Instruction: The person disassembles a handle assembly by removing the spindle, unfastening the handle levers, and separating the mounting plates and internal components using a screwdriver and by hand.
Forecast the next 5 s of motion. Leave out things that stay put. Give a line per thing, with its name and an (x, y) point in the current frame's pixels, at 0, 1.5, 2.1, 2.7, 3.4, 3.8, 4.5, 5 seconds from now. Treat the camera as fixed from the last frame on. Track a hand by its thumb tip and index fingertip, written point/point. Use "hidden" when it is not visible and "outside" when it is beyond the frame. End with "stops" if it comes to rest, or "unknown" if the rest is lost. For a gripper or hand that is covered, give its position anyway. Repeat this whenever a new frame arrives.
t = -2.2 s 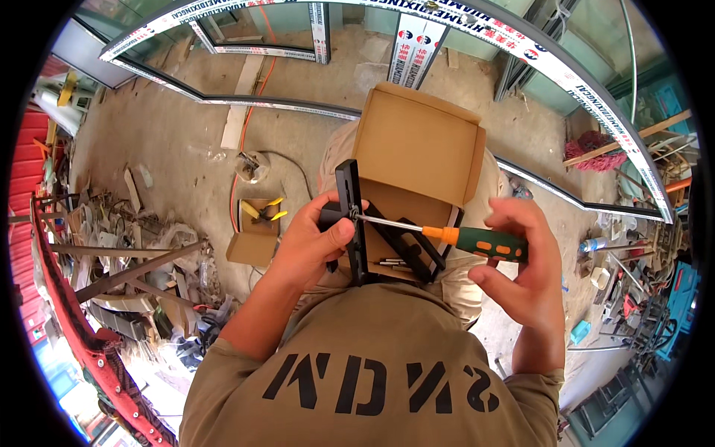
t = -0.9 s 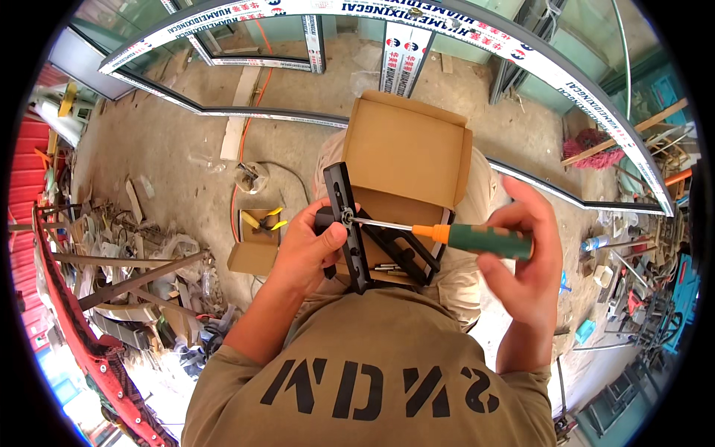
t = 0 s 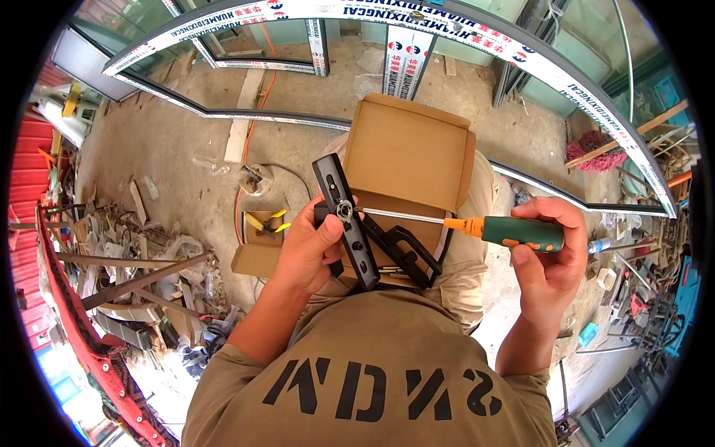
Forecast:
green and orange screwdriver: (469, 227) (466, 233) (472, 237) (479, 248) (484, 257) (501, 269) (500, 263) (495, 259)
black mounting plate with spindle hub: (347, 222) (440, 179) (447, 182) (460, 178) (472, 181) (508, 186) (504, 185) (496, 184)
black handle lever: (324, 223) (397, 177) (395, 178) (401, 173) (404, 157) (425, 163) (420, 166) (415, 170)
left hand: (332, 220)/(349, 201) (424, 174)/(424, 158) (422, 177)/(423, 159) (418, 180)/(423, 154) (412, 173)/(413, 140) (428, 181)/(426, 152) (421, 181)/(421, 155) (420, 184)/(416, 159)
right hand: (511, 250)/(538, 203) (432, 202)/(440, 193) (439, 202)/(443, 197) (454, 197)/(451, 195) (471, 196)/(458, 194) (511, 200)/(489, 194) (511, 199)/(488, 193) (500, 200)/(479, 193)

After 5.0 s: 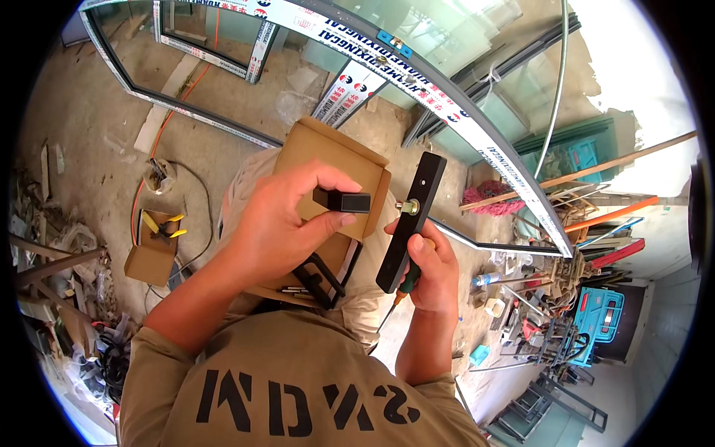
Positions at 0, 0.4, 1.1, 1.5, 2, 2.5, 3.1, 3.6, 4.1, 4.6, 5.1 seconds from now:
green and orange screwdriver: (406, 286) (401, 288) (400, 288) (399, 292) (397, 296) (397, 287) (394, 291) (400, 259) (425, 263) (465, 308) (411, 295)
black mounting plate with spindle hub: (411, 222) (405, 224) (395, 225) (394, 228) (385, 234) (381, 230) (384, 239) (383, 231) (328, 229) (329, 228) (330, 223)
black handle lever: (344, 201) (344, 203) (336, 221) (336, 223) (340, 224) (357, 212) (366, 222) (360, 211) (365, 193) (365, 193) (362, 184)
left hand: (347, 215)/(348, 192) (345, 216)/(347, 194) (335, 234)/(338, 210) (336, 233)/(336, 212) (338, 236)/(339, 213) (354, 225)/(357, 200) (356, 231)/(374, 204) (359, 243)/(361, 182) (321, 231)/(336, 190) (323, 232)/(337, 188) (329, 236)/(327, 185)
right hand: (415, 236)/(393, 228) (408, 239)/(386, 231) (400, 239)/(379, 233) (398, 243)/(378, 235) (385, 255)/(370, 245) (374, 249)/(369, 243) (384, 257)/(366, 240) (364, 257)/(373, 240) (376, 259)/(404, 229) (565, 412)/(556, 345) (480, 433)/(497, 339)

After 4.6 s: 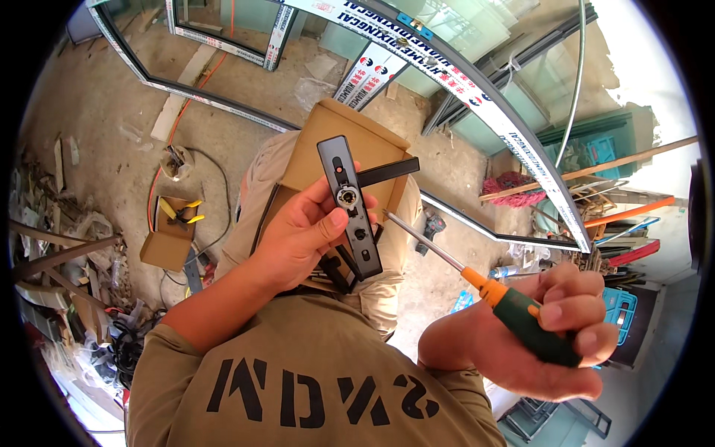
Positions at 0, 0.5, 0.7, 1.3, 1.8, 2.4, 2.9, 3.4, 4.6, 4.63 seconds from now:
green and orange screwdriver: (489, 291) (436, 273) (422, 239) (391, 224) (379, 225) (376, 235) (373, 235) (371, 233) (373, 226) (369, 223)
black mounting plate with spindle hub: (350, 208) (350, 203) (319, 176) (282, 148) (277, 156) (280, 176) (277, 173) (279, 170) (284, 163) (281, 162)
black handle lever: (387, 172) (384, 163) (348, 131) (300, 95) (282, 92) (285, 104) (279, 108) (282, 108) (286, 103) (283, 100)
left hand: (343, 210)/(358, 168) (350, 215)/(348, 165) (325, 192)/(317, 141) (299, 176)/(267, 112) (289, 178)/(250, 108) (298, 196)/(261, 121) (290, 194)/(250, 124) (290, 190)/(256, 123) stops
right hand: (586, 406)/(582, 332) (501, 425)/(524, 323) (444, 339)/(480, 264) (432, 264)/(452, 228) (420, 259)/(437, 225) (414, 262)/(425, 231) (410, 261)/(427, 226) (404, 262)/(418, 224) (415, 255)/(423, 221) (414, 254)/(418, 220)

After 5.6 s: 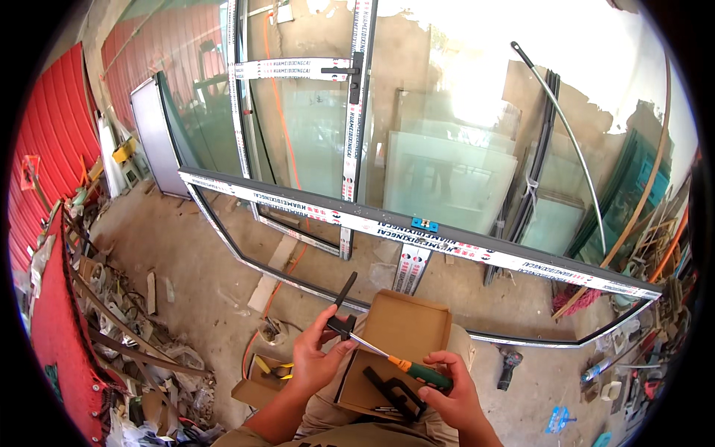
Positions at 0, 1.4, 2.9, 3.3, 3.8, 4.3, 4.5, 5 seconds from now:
green and orange screwdriver: (403, 365) (381, 387) (354, 399) (359, 404) (360, 404) (356, 401) (357, 404) (355, 408)
black mounting plate with spindle hub: (347, 327) (320, 351) (302, 359) stops
black handle lever: (343, 293) (331, 301) (302, 314) (307, 316) (300, 316) (305, 313) (306, 314) (306, 321)
left hand: (352, 343)/(334, 308) (317, 301)/(342, 297) (285, 313)/(315, 307) (287, 316)/(324, 313) (280, 319)/(316, 312) (287, 313)/(320, 309) (288, 315)/(321, 311) (287, 328)/(321, 320)
right hand: (430, 379)/(433, 361) (395, 405)/(393, 383) (372, 423)/(365, 390) (370, 427)/(365, 392) (369, 428)/(361, 396) (366, 424)/(358, 390) (366, 427)/(357, 392) (369, 431)/(358, 397)

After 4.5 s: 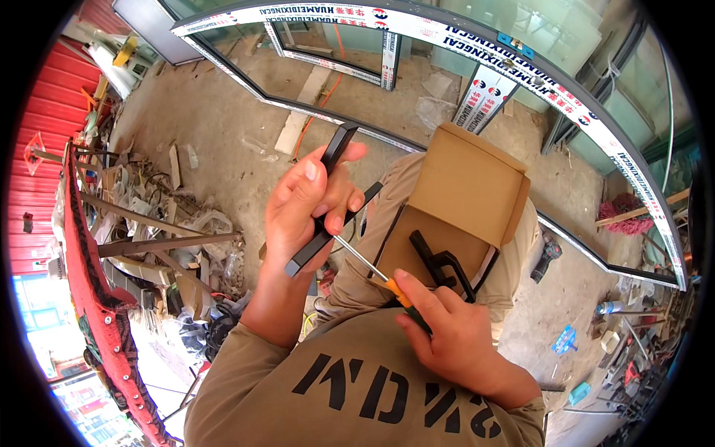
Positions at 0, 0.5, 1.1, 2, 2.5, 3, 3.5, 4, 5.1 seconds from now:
green and orange screwdriver: (399, 293) (395, 298) (397, 305) (422, 278) (435, 248) (457, 272) (442, 295) (459, 275) (523, 232)
black mounting plate with spindle hub: (330, 232) (331, 236) (333, 239) (323, 210) (373, 236) (375, 257) (368, 268) (382, 252) (496, 193)
black handle lever: (334, 154) (335, 164) (341, 164) (303, 145) (389, 171) (385, 191) (415, 234) (384, 195) (463, 190)
left hand: (303, 158)/(358, 148) (297, 182)/(357, 163) (295, 179)/(360, 163) (285, 152)/(323, 132) (366, 172)/(407, 161) (381, 188)/(392, 148) (409, 246)/(435, 222) (380, 175)/(413, 163) (436, 212)/(435, 200)
right hand: (404, 325)/(401, 278) (407, 329)/(402, 286) (406, 333)/(400, 288) (428, 309)/(431, 272) (429, 266)/(443, 240) (437, 286)/(449, 255) (430, 299)/(438, 270) (436, 281)/(454, 260) (514, 250)/(500, 237)

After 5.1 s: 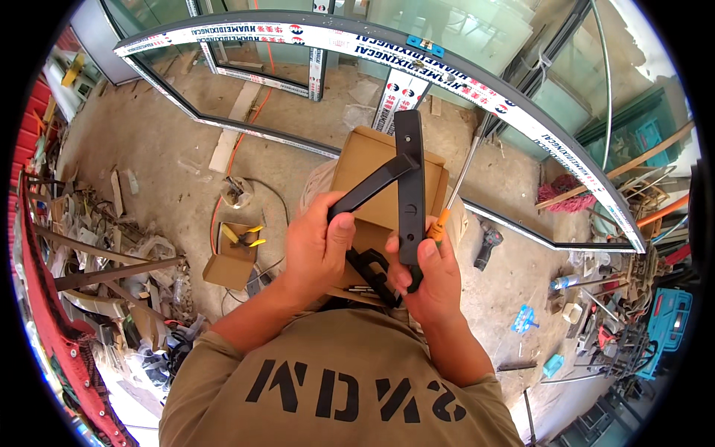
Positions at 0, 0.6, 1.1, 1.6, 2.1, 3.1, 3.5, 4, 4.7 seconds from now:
green and orange screwdriver: (441, 221) (443, 216) (398, 259) (458, 267) (458, 245) (447, 222) (426, 237) (435, 245) (402, 248)
black mounting plate with spindle hub: (411, 188) (409, 211) (301, 148) (321, 202) (354, 244) (364, 255) stops
black handle lever: (368, 188) (348, 194) (265, 159) (282, 201) (321, 239) (330, 244) (336, 247) stops
black handle assembly with thumb turn: (373, 275) (373, 275) (366, 266) (404, 277) (407, 240) (345, 203) (309, 191) (302, 194) (313, 197)
open brown cardboard box with large lid: (383, 219) (383, 219) (383, 219) (383, 219) (383, 219) (383, 219) (371, 221) (380, 234) (379, 230)
left hand: (348, 213)/(350, 201) (332, 205)/(338, 193) (240, 190)/(256, 177) (248, 205)/(263, 197) (309, 239)/(317, 236) (335, 187)/(350, 164) (276, 170)/(315, 159) (278, 176)/(314, 168) (285, 172)/(315, 177)
right hand: (433, 239)/(419, 229) (440, 233)/(421, 234) (390, 274)/(401, 262) (427, 288)/(441, 280) (427, 262)/(444, 256) (407, 233)/(425, 229) (413, 252)/(431, 247) (430, 259)/(443, 251) (422, 279)/(424, 246)

